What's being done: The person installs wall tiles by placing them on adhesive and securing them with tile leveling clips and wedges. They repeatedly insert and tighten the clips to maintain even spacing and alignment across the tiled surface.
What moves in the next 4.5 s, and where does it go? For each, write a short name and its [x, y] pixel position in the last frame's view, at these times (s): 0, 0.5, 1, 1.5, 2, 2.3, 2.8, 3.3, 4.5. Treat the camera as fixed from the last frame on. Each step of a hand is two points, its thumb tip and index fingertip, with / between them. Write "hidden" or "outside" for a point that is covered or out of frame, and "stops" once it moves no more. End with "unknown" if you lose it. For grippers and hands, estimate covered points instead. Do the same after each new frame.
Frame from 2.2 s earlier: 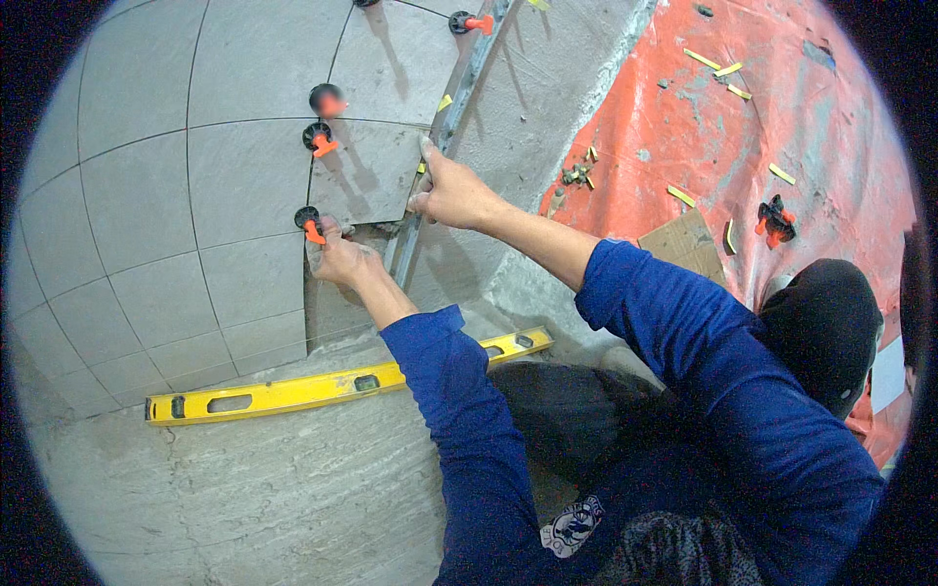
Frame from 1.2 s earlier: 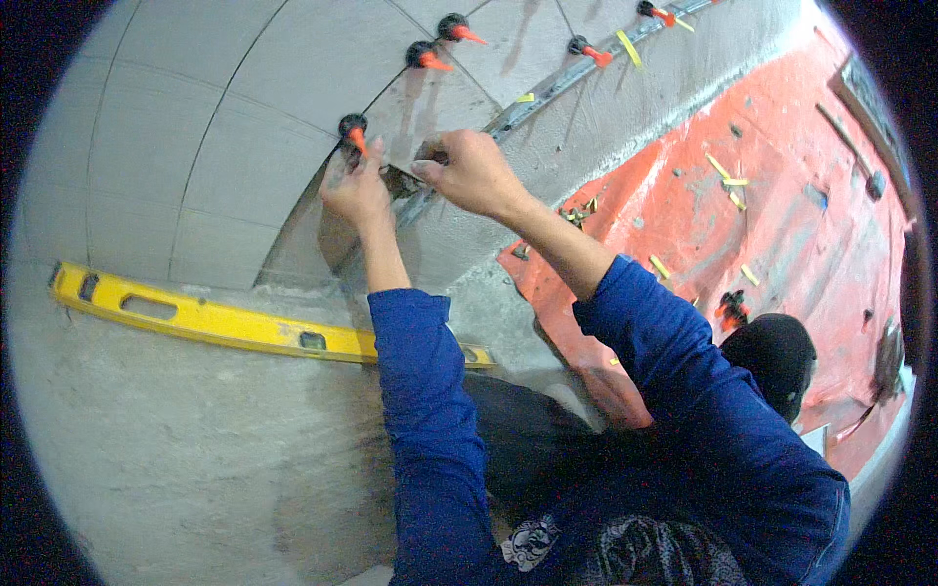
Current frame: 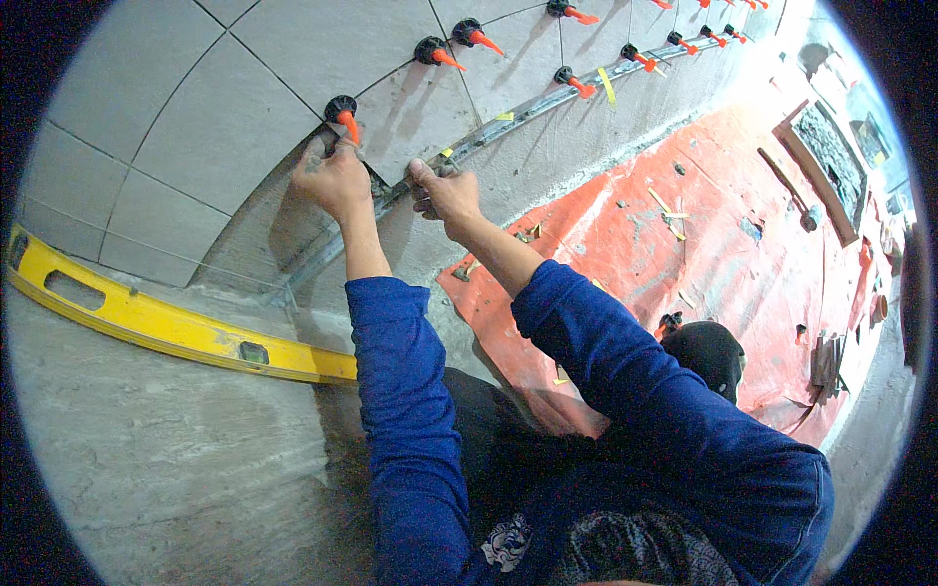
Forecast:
left hand: [349, 131]/[340, 127] [351, 125]/[340, 125] [366, 119]/[353, 123] [364, 113]/[359, 109] [366, 110]/[359, 105] [363, 110]/[357, 104] [368, 109]/[359, 106] [325, 126]/[334, 103] [360, 114]/[356, 113]
right hand: [411, 163]/[417, 181] [412, 162]/[416, 180] [410, 167]/[414, 143] [370, 119]/[365, 95] [372, 122]/[359, 96] [369, 119]/[358, 104] [377, 114]/[360, 112] [377, 110]/[347, 99] [361, 120]/[390, 128]

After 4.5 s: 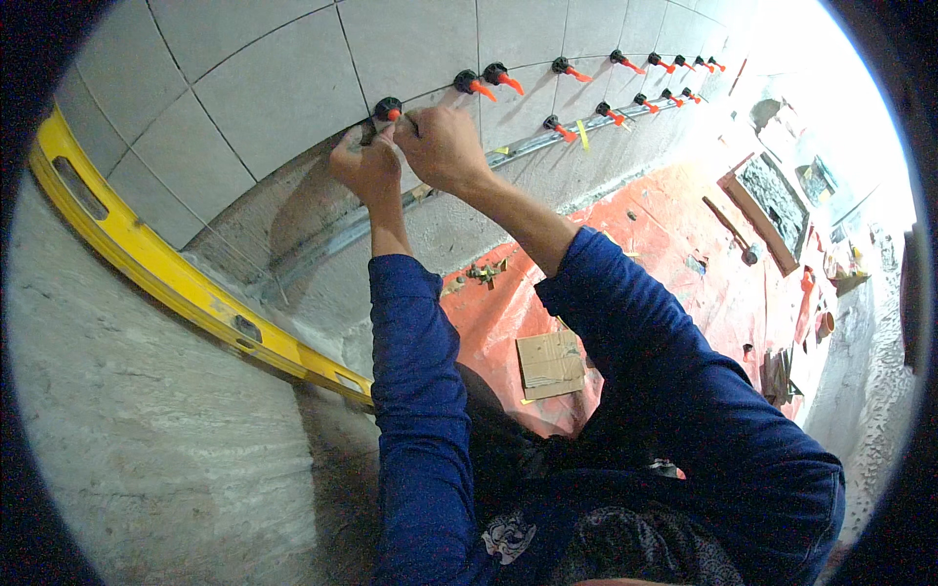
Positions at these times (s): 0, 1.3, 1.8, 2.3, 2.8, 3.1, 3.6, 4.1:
left hand: [386, 124]/[381, 123] [397, 115]/[381, 108] [391, 119]/[385, 99] [381, 118]/[390, 102] [380, 142]/[374, 142] [386, 123]/[369, 113] [367, 116]/[387, 100] [363, 139]/[357, 120]
right hand: [397, 125]/[415, 139] [392, 123]/[405, 144] [390, 129]/[404, 142] [392, 129]/[404, 142] [389, 128]/[400, 145] stops

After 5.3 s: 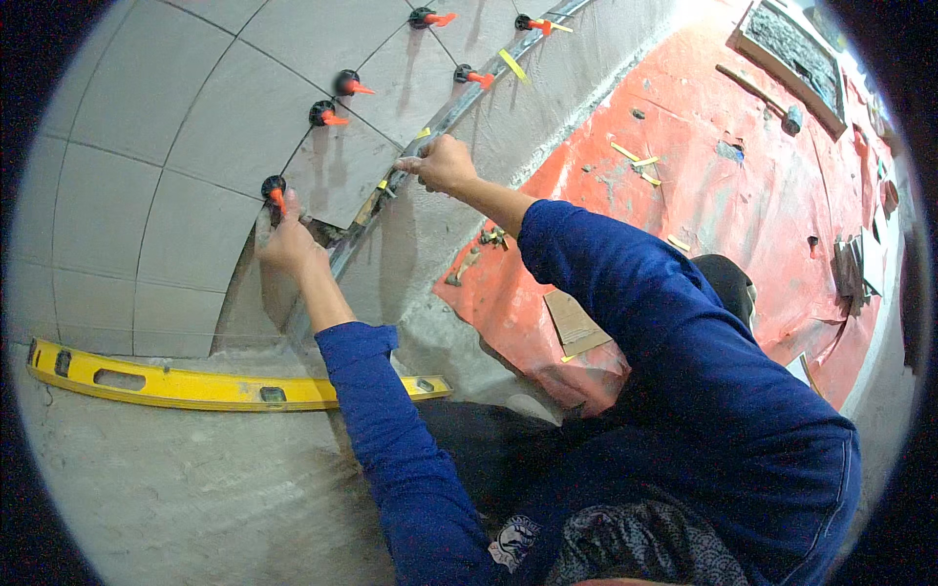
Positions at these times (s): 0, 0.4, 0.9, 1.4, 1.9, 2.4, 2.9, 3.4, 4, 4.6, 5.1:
left hand: [296, 194]/[281, 204] [289, 196]/[275, 206] [283, 198]/[282, 215] [353, 210]/[353, 222] [357, 202]/[366, 226] [344, 207]/[362, 225] [324, 213]/[342, 219] [323, 212]/[343, 214] [324, 214]/[342, 222] [300, 218]/[284, 223] [296, 205]/[290, 216]
right hand: [398, 166]/[425, 175] [387, 171]/[413, 177] [384, 171]/[408, 177] [386, 171]/[409, 180] [392, 167]/[413, 178] [380, 174]/[401, 180] [365, 178]/[380, 187] [367, 178]/[381, 187] [375, 187]/[377, 187] [373, 187]/[380, 186] [373, 227]/[380, 220]

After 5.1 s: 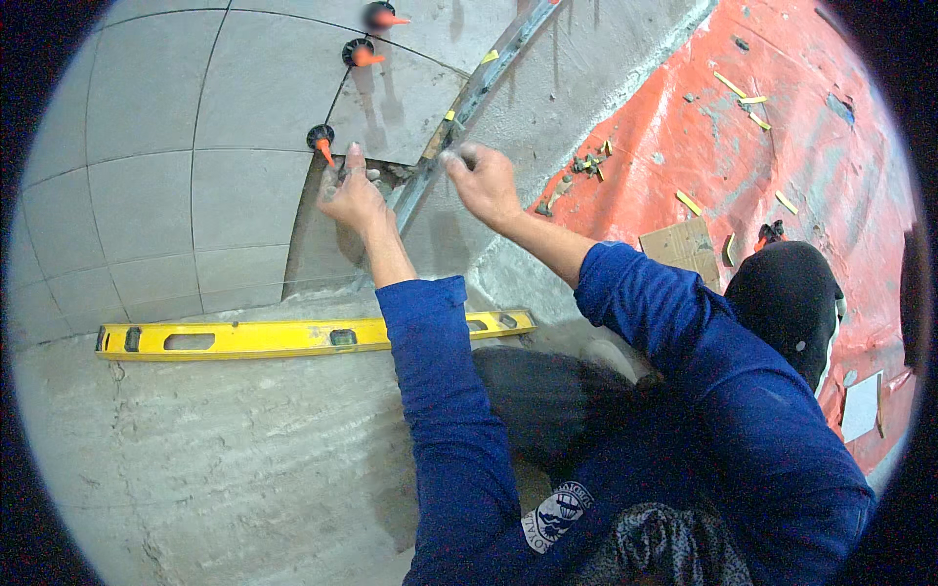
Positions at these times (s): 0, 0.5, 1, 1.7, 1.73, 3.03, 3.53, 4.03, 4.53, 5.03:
left hand: [355, 146]/[350, 158] [346, 149]/[343, 154] [344, 150]/[342, 155] [355, 152]/[352, 156] [354, 151]/[349, 156] [328, 160]/[319, 178] [326, 165]/[331, 186] [331, 162]/[332, 182] [331, 158]/[334, 174] [340, 150]/[335, 160]
right hand: [444, 161]/[453, 151] [419, 174]/[422, 156] [429, 177]/[424, 153] [440, 193]/[447, 193] [441, 195]/[452, 196] [413, 203]/[427, 192] [494, 223]/[492, 213] [508, 238]/[482, 223] [473, 245]/[458, 230] [431, 161]/[398, 112]

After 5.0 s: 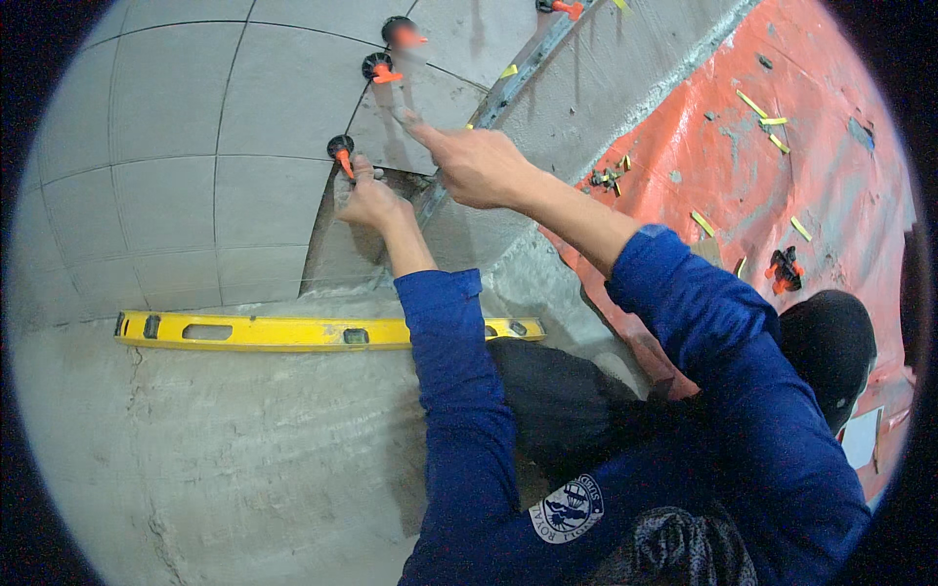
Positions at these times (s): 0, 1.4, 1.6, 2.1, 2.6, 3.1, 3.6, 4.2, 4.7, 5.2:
left hand: [361, 155]/[356, 164] [376, 141]/[370, 144] [381, 150]/[370, 157] [377, 189]/[362, 196] [434, 241]/[421, 249] [449, 139]/[426, 144] [452, 130]/[430, 136] [446, 134]/[422, 136] [443, 136]/[421, 137] [439, 136]/[405, 137]
right hand: [449, 173]/[418, 123] [478, 129]/[495, 122] [523, 120]/[547, 118] [509, 101]/[515, 109] [471, 112]/[488, 120] [462, 108]/[484, 117] [470, 113]/[484, 122] [459, 137]/[465, 151] [453, 137]/[465, 145] [448, 145]/[460, 148]

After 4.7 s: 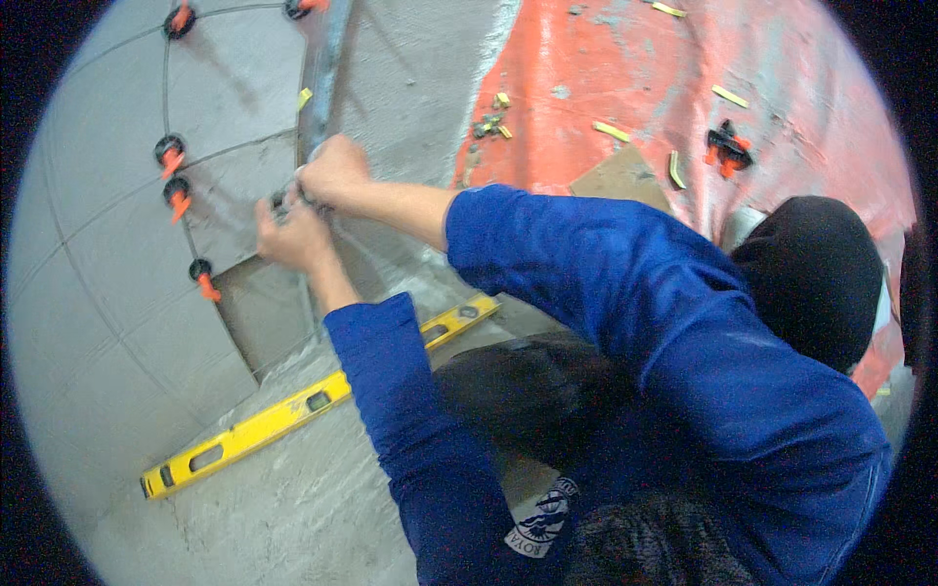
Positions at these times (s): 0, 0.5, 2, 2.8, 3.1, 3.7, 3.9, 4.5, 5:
yellow spacer strip: [611, 130] [611, 130] [611, 130] [611, 130] [611, 130] [611, 130] [609, 132] [283, 130] [205, 163]
left hand: [291, 187]/[274, 199] [290, 185]/[263, 204] [297, 180]/[282, 188] [303, 174]/[290, 181] [301, 174]/[288, 180] [296, 169]/[276, 167] [295, 169]/[276, 166] [301, 171]/[290, 178] [297, 173]/[290, 182]
right hand: [302, 181]/[319, 180] [299, 193]/[314, 186] [258, 136]/[309, 119] [332, 156]/[347, 157] [326, 150]/[346, 147] [577, 92]/[581, 92] [615, 121]/[622, 112] [340, 106]/[339, 96] [242, 138]/[241, 125]

